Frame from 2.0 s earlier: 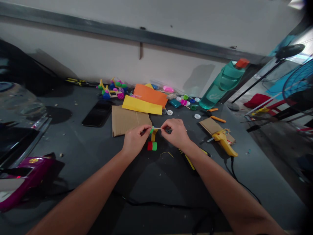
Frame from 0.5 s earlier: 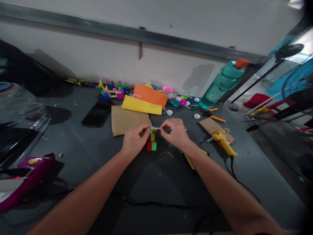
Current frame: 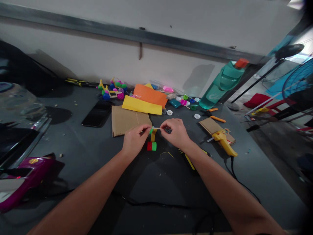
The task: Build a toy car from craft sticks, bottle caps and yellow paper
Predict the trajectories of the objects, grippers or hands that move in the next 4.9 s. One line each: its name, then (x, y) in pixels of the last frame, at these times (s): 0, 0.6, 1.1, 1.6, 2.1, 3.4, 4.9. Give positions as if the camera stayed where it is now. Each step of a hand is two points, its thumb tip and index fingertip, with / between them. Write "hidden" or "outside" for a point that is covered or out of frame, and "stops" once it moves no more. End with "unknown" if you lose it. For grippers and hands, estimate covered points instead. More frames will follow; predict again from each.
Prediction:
left hand: (150, 129)/(151, 128) (150, 129)/(151, 128) (149, 129)/(151, 128) (145, 128)/(149, 125) (149, 129)/(151, 128) (149, 129)/(151, 128) (154, 135)/(156, 130)

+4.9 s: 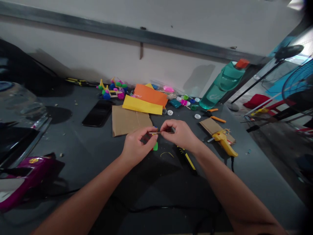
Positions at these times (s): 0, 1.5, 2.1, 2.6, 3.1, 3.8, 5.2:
thin wooden stick: (159, 133) (172, 116) (180, 122) (175, 128) (175, 129) (174, 130) (181, 130)
yellow and black pliers: (187, 157) (191, 142) (176, 166) (173, 166) (173, 166) hidden (177, 165)
left hand: (155, 135)/(157, 130) (153, 128)/(151, 131) (159, 136)/(156, 141) (157, 140)/(156, 143) (156, 142)/(157, 146) (154, 142)/(157, 146) (159, 137)/(156, 145)
right hand: (164, 133)/(162, 134) (194, 154)/(196, 141) (178, 192)/(168, 167) (175, 189)/(164, 163) (175, 190)/(166, 166) unknown

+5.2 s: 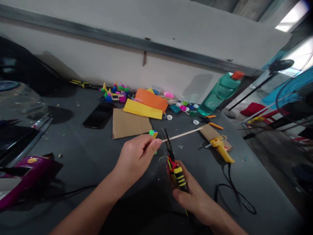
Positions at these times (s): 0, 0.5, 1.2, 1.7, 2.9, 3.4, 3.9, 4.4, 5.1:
thin wooden stick: (181, 135) (190, 129) (193, 127) (193, 126) (193, 130) (191, 130) (192, 131) (190, 131) (189, 130)
yellow and black pliers: (176, 170) (182, 162) (184, 157) (184, 157) (185, 158) (185, 157) (186, 157) (184, 156) (184, 155)
left hand: (159, 141)/(156, 149) (170, 132)/(164, 143) (175, 128)/(171, 139) (174, 131)/(171, 137) (177, 134)/(173, 142) (178, 134)/(173, 142) (177, 135)/(173, 142) stops
right hand: (173, 192)/(167, 170) (181, 181)/(173, 165) (180, 173)/(177, 160) (182, 176)/(176, 159) (182, 172)/(178, 163) (186, 174)/(177, 160) (186, 174)/(178, 160) (184, 171)/(176, 158) (184, 171)/(176, 158)

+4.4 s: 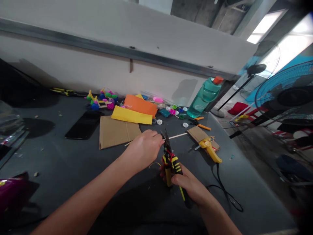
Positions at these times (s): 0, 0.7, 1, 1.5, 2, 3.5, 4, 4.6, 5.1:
thin wooden stick: (176, 136) (175, 136) (175, 135) (177, 136) (185, 133) (180, 136) (183, 135) (182, 137) (178, 132)
yellow and black pliers: (172, 163) (172, 162) (172, 161) (173, 161) (182, 154) (175, 163) (176, 163) (175, 163) (174, 160)
toy car frame with green and red cap wheels: (145, 160) (145, 160) (145, 160) (145, 160) (142, 149) (157, 129) stops
left hand: (163, 141)/(159, 148) (162, 140)/(159, 147) (162, 140)/(159, 147) (161, 140)/(156, 143) (143, 145)/(145, 136) (166, 140)/(163, 149) (165, 137)/(163, 149) (166, 139)/(162, 150) (161, 136)/(160, 145)
right hand: (172, 179)/(164, 166) (172, 178)/(164, 165) (172, 178)/(164, 164) (172, 176)/(166, 163) (179, 168)/(173, 155) (174, 179)/(169, 169) (176, 181)/(169, 167) (176, 180)/(168, 168) (173, 178)/(168, 168)

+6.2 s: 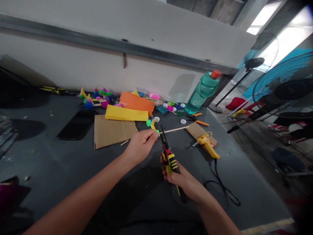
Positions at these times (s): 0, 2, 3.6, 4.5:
left hand: (158, 134)/(155, 144) (156, 133)/(155, 145) (157, 138)/(154, 147) (153, 139)/(151, 146)
right hand: (169, 178)/(163, 166) (167, 180)/(166, 172) (165, 184)/(164, 175) (166, 181)/(161, 170)

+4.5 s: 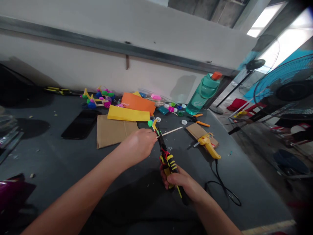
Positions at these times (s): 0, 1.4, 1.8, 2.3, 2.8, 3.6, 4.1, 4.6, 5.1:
thin wooden stick: (170, 132) (170, 133) (172, 134) (186, 125) stops
yellow and black pliers: (168, 161) (169, 161) (170, 162) (174, 157) (178, 151) (176, 140) (178, 145) (156, 152) (156, 152)
short piece of wooden stick: hidden hidden hidden (161, 142) (153, 130) (144, 152) (134, 139) stops
left hand: (155, 138)/(153, 146) (156, 138)/(154, 145) (156, 139)/(155, 146) (158, 142)/(156, 148) (153, 132)/(157, 130) (146, 154)/(144, 152) (135, 142)/(135, 140) (138, 143)/(139, 141) (138, 143)/(141, 142)
right hand: (168, 180)/(163, 170) (169, 180)/(162, 168) (166, 184)/(161, 169) (169, 174)/(170, 167) (173, 162)/(169, 156) (172, 147)/(182, 144) (172, 153)/(175, 137) (161, 163)/(160, 148) (161, 163)/(161, 149)

